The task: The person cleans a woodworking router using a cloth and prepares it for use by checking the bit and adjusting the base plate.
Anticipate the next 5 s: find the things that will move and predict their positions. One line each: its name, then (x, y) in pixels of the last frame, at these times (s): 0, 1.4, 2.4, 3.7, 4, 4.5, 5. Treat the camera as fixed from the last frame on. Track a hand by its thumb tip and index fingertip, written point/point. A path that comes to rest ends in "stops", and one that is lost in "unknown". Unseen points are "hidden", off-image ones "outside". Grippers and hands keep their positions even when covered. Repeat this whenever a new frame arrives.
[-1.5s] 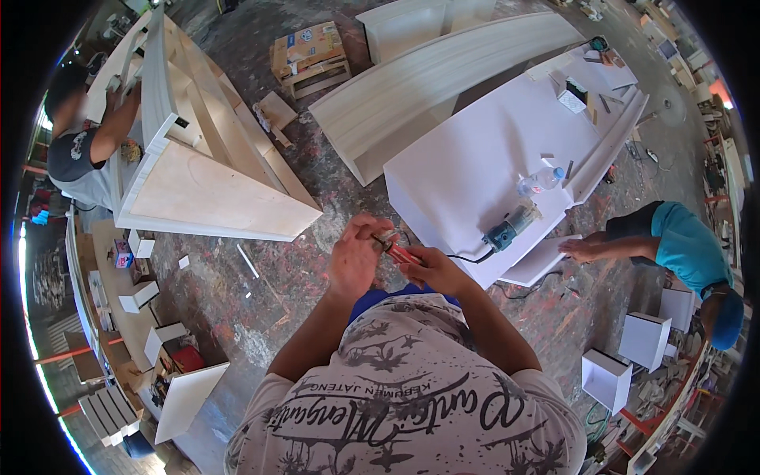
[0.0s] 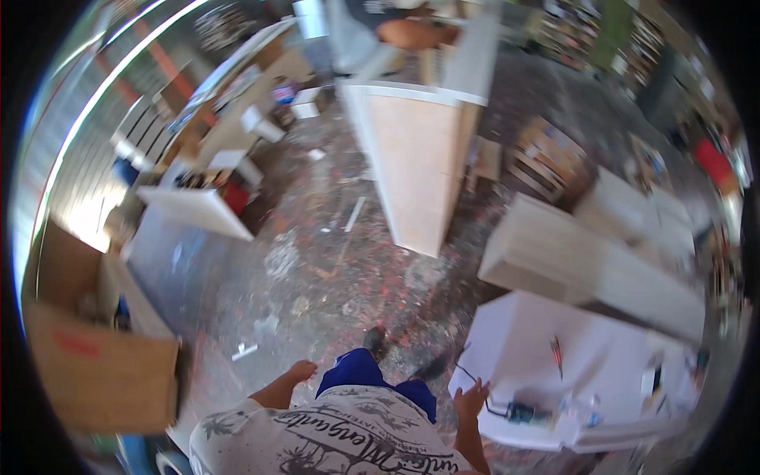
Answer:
left hand: (316, 368)/(315, 370) (217, 295)/(221, 299) (217, 162)/(220, 165) (347, 23)/(347, 25) (373, 8)/(374, 9) (398, 18)/(398, 19) outside
right hand: (459, 389)/(482, 378) (343, 278)/(349, 280) (288, 154)/(290, 157) (369, 68)/(371, 70) (375, 59)/(377, 61) (449, 10)/(451, 12) (446, 22)/(447, 25)

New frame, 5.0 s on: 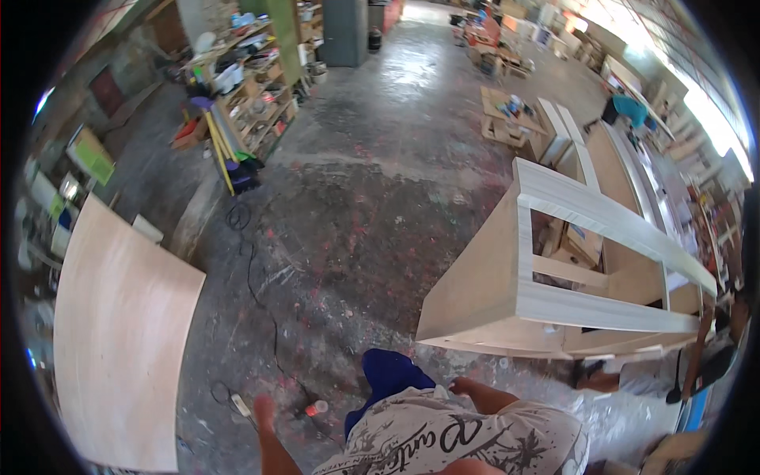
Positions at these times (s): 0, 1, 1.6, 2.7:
left hand: (272, 401)/(273, 401) (299, 188)/(300, 193) (349, 83)/(348, 86) (447, 54)/(446, 56)
right hand: (448, 391)/(446, 388) (424, 176)/(426, 180) (420, 161)/(421, 164) (512, 80)/(513, 84)

